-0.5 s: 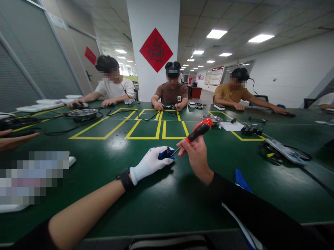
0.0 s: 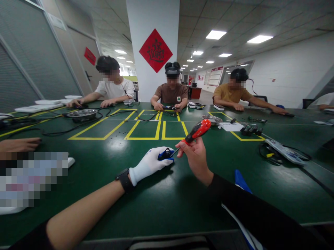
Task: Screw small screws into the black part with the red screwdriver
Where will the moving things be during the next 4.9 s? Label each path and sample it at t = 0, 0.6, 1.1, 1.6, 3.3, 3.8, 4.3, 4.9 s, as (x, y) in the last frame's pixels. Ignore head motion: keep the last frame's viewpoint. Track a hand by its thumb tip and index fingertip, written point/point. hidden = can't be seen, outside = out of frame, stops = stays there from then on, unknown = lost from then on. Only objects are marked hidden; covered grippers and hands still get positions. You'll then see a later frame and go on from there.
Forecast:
red and black screwdriver: (193, 135) (191, 135) (191, 135) (187, 132) hidden hidden (200, 141) (201, 137)

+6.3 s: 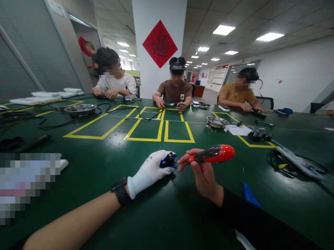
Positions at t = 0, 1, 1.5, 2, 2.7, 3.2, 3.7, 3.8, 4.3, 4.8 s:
red and black screwdriver: (206, 156) (209, 162) (204, 163) (206, 159) (207, 148) (204, 151) (202, 147) (204, 150) (203, 149) (203, 147)
left hand: (175, 168)/(175, 157) (176, 168)/(175, 158) (175, 168)/(173, 160) (174, 166)/(172, 163) (174, 166)/(172, 162) (174, 166)/(172, 162) (174, 167)/(172, 165) (175, 167)/(173, 163) stops
right hand: (193, 161)/(188, 154) (194, 168)/(190, 158) (191, 170)/(186, 160) (192, 165)/(188, 156) (198, 151)/(197, 147) (193, 157)/(193, 147) (193, 156)/(190, 149) (191, 156)/(190, 153) (193, 155)/(191, 150) (193, 154)/(192, 146)

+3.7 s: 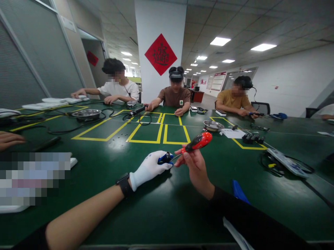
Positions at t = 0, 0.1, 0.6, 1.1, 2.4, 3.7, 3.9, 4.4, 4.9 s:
red and black screwdriver: (193, 146) (195, 148) (194, 148) (194, 146) (196, 151) (192, 148) (189, 152) (199, 150) (192, 147)
left hand: (171, 165)/(169, 163) (171, 165)/(170, 162) (172, 165)/(170, 161) (171, 164)/(170, 161) (172, 164)/(171, 160) (171, 168)/(169, 148) (170, 165)/(172, 151) (169, 167)/(169, 148) (148, 139)/(151, 143)
right hand: (186, 153)/(183, 148) (184, 153)/(184, 151) (185, 152)/(185, 149) (186, 152)/(186, 146) (183, 155)/(186, 152) (193, 145)/(190, 150) (192, 147)/(190, 154) (195, 147)/(197, 149) (196, 143)/(189, 143)

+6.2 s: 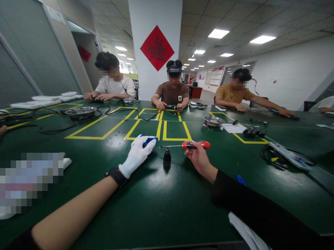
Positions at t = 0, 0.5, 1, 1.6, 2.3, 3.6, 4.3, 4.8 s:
red and black screwdriver: (188, 145) (189, 145) (189, 145) (179, 162) (180, 169) stops
left hand: (155, 141)/(156, 141) (160, 149)/(161, 148) (157, 145)/(158, 146) (160, 149)/(165, 147) (170, 160)/(174, 159) (143, 158)/(137, 134) (143, 202)/(151, 177) (154, 162)/(153, 147)
right hand: (193, 141)/(186, 143) (194, 141)/(187, 143) (185, 148)/(184, 142) (182, 161)/(174, 158) (175, 169)/(174, 164) (168, 175)/(164, 174) (177, 163)/(174, 165) (177, 159)/(174, 161)

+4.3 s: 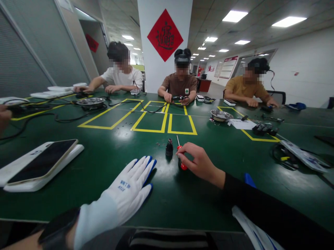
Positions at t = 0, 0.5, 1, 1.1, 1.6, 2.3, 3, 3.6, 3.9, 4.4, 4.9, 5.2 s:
small screw: hidden hidden (155, 168) (155, 168) (162, 163) (173, 153) (173, 149) (172, 146) (173, 146) (174, 150) hidden hidden
left hand: (147, 189)/(155, 167) (158, 153)/(158, 139) (147, 135)/(147, 122) (146, 135)/(146, 123) (157, 137)/(161, 132) (172, 153)/(173, 156) (170, 151)/(167, 128) (173, 154)/(174, 134) (174, 154)/(175, 135) (175, 155)/(177, 140) (175, 155)/(178, 139) (174, 152)/(174, 131)
right hand: (180, 156)/(177, 157) (180, 152)/(178, 153) (156, 174)/(154, 169) (154, 173)/(154, 170) (168, 151)/(167, 152) (175, 153)/(174, 153) (177, 147)/(177, 147) (174, 150)/(174, 149) (174, 151)/(174, 151) (175, 152)/(177, 154) (179, 146)/(181, 149) (183, 143)/(179, 141)

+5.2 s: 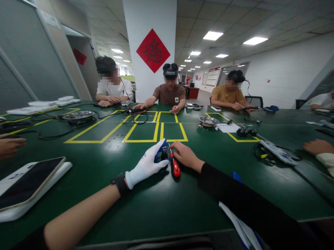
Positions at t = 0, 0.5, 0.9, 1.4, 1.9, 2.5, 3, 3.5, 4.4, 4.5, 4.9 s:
red and black screwdriver: (173, 162) (176, 162) (197, 139) (196, 145) (191, 152) (190, 144) (190, 144) (189, 138) (188, 142) stops
left hand: (166, 160)/(165, 140) (165, 153)/(165, 138) (171, 162)/(168, 141) (169, 161)/(170, 148) (169, 161)/(170, 148) (169, 160)/(172, 151) (169, 160)/(172, 151) (173, 159)/(175, 151) stops
right hand: (175, 151)/(170, 150) (181, 158)/(176, 156) (194, 134)/(192, 136) (190, 146)/(188, 146) (181, 155)/(178, 154) (183, 147)/(181, 143) (178, 150)/(181, 146) (183, 145)/(183, 140) (182, 149)/(182, 142) (182, 150)/(182, 142) (181, 150)/(181, 145)

